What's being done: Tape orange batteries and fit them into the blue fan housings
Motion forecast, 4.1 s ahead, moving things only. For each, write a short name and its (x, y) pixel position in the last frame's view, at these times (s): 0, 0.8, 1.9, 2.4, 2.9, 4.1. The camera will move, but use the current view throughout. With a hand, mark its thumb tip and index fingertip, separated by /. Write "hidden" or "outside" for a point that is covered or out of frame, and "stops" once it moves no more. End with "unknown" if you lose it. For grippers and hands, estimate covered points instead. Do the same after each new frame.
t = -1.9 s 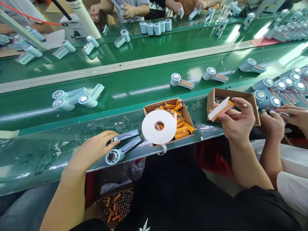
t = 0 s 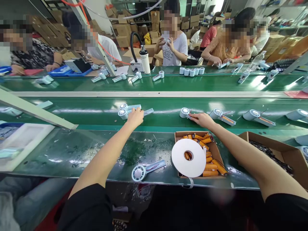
white tape roll: (189, 157) (189, 157) (169, 164) (178, 173) (175, 168) (189, 154)
orange battery: hidden hidden hidden (230, 182) (217, 174) hidden
blue fan housing: (188, 114) (192, 115) (213, 118) stops
blue fan housing: (129, 107) (135, 120) (146, 138) (146, 138) (146, 138) (164, 116)
blue fan housing: (125, 114) (125, 130) (137, 143) stops
blue fan housing: (141, 114) (143, 132) (141, 153) stops
left hand: (144, 118)/(143, 114) (144, 136)/(141, 133) (172, 187)/(175, 169) (177, 189)/(186, 182) (174, 183)/(189, 178) (160, 120)/(162, 121)
right hand: (190, 119)/(188, 115) (195, 118)/(192, 115) (225, 177)/(219, 168) (221, 178)/(215, 165) (212, 177)/(204, 156) unknown

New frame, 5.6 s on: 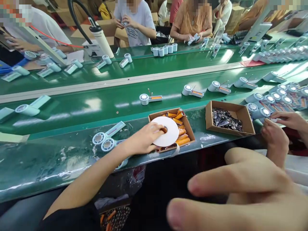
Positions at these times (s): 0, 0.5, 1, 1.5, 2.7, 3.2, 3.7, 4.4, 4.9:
white tape roll: (164, 131) (132, 134) (143, 136) (153, 137) (163, 132) stops
orange battery: hidden hidden hidden (179, 129) (213, 121) (216, 119) (157, 96) (158, 102) (161, 98)
blue fan housing: (106, 134) (106, 134) (106, 134) (106, 134) (106, 134) (133, 110) (150, 104) (152, 102) (155, 102)
left hand: (158, 147)/(165, 134) (135, 150)/(131, 139) unknown

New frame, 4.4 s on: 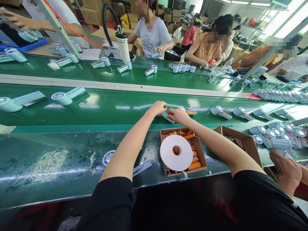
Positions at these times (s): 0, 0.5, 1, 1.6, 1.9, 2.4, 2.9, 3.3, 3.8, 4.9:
white tape roll: (176, 151) (176, 151) (177, 151) (157, 148) (162, 150) (166, 157) (169, 157) (174, 156) (176, 147) (176, 147)
orange battery: (170, 116) (180, 113) (194, 109) stops
orange battery: hidden hidden hidden hidden hidden (275, 196) (246, 189) (284, 194) (250, 158) (170, 108)
blue fan housing: (164, 114) (166, 115) (190, 111) stops
blue fan housing: (113, 157) (113, 157) (113, 157) (113, 157) (113, 157) (113, 157) (113, 157) (113, 157) (113, 157) (158, 111)
left hand: (164, 110)/(165, 111) (167, 110)/(168, 111) (178, 150)/(181, 140) (158, 167)/(163, 156) (157, 167)/(166, 156) (158, 172)/(175, 162) (156, 172)/(178, 165) (178, 175)/(188, 164) (171, 168)/(170, 151) (159, 108)/(158, 109)
right hand: (168, 116)/(168, 114) (167, 119)/(168, 116) (203, 134)/(196, 132) (177, 220)/(182, 219) (190, 159)/(186, 154) (210, 164)/(201, 152) (200, 165)/(193, 151) (212, 158)/(209, 144) (236, 150)/(246, 138) (166, 111)/(164, 106)

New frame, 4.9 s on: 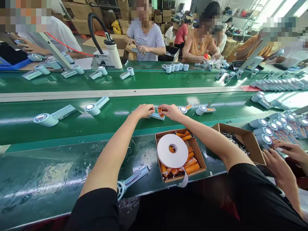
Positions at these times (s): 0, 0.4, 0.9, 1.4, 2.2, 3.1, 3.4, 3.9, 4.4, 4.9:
white tape roll: (172, 150) (172, 150) (172, 150) (172, 150) (174, 147) (153, 152) (154, 158) (155, 159) (163, 166) (164, 169)
orange battery: (161, 112) hidden hidden hidden hidden (204, 116) stops
orange battery: hidden hidden hidden hidden hidden hidden (193, 156) (200, 165) (194, 171) (203, 175)
blue fan housing: (153, 115) (153, 114) (156, 113) (159, 112) (173, 116) (198, 114) stops
blue fan housing: (96, 107) (96, 107) (90, 107) (86, 114) (128, 168) stops
blue fan housing: (53, 117) (53, 117) (53, 117) (69, 112) (116, 153) stops
left hand: (154, 111)/(154, 112) (156, 110)/(157, 110) (100, 110)/(93, 107) (97, 120)/(94, 116) (172, 169)/(180, 152) (156, 171)/(159, 162) (153, 176)/(161, 165) (153, 179)/(162, 166) (160, 185)/(171, 174) (161, 186)/(175, 176)
right hand: (161, 114)/(158, 109) (157, 118)/(157, 117) (158, 116)/(158, 117) (162, 116)/(161, 117) (177, 120)/(175, 116) (179, 134)/(179, 133) (199, 152)/(187, 143) (195, 156)/(196, 155) (199, 156)/(185, 152) (208, 165)/(197, 160)

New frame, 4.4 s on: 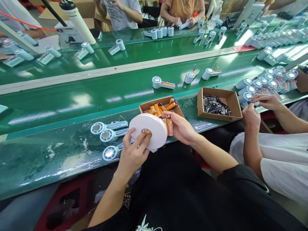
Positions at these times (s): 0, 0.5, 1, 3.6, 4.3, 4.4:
white tape roll: (148, 132) (149, 133) (150, 133) (160, 122) stops
orange battery: (169, 126) (176, 126) (179, 124) (131, 68) hidden hidden
blue fan housing: (105, 127) (105, 127) (105, 127) hidden (133, 93) (133, 91)
right hand: (171, 113)/(162, 114) (178, 118)/(173, 118) (185, 116)/(180, 116) (150, 84)/(150, 72) (138, 98)/(139, 95) (138, 97)/(139, 94)

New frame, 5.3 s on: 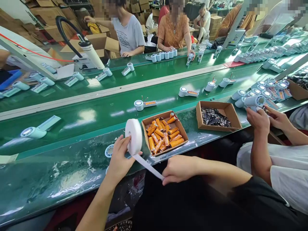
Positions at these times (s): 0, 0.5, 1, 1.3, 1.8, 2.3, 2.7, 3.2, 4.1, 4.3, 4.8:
white tape roll: (134, 137) (143, 143) (150, 147) (149, 149) (149, 147) (170, 159) (164, 131) stops
orange battery: hidden hidden (171, 131) (174, 139) (169, 139) (186, 128) (204, 126) (191, 132) (141, 100) (143, 101) (146, 105)
blue fan housing: (111, 151) (111, 151) (111, 151) (111, 151) (111, 151) (111, 151) (111, 151) (121, 148) (136, 107) (137, 107) (139, 107)
left hand: (138, 150)/(133, 136) (139, 156)/(143, 144) (143, 160)/(150, 150) (143, 160)/(151, 151) (144, 156)/(153, 148) (172, 167)/(171, 156) (144, 149)/(144, 138) (117, 151)/(122, 151) (138, 107)/(138, 108) (139, 105)/(139, 106) (141, 101)/(142, 103)
right hand: (160, 175)/(167, 176) (164, 125)/(164, 118) (174, 134)/(175, 126) (171, 137)/(173, 127) (168, 148)/(166, 134) (190, 129)/(198, 118) (201, 128)/(202, 116) (191, 137)/(195, 118) (143, 106)/(138, 97) (144, 106)/(140, 99) (145, 107)/(143, 105)

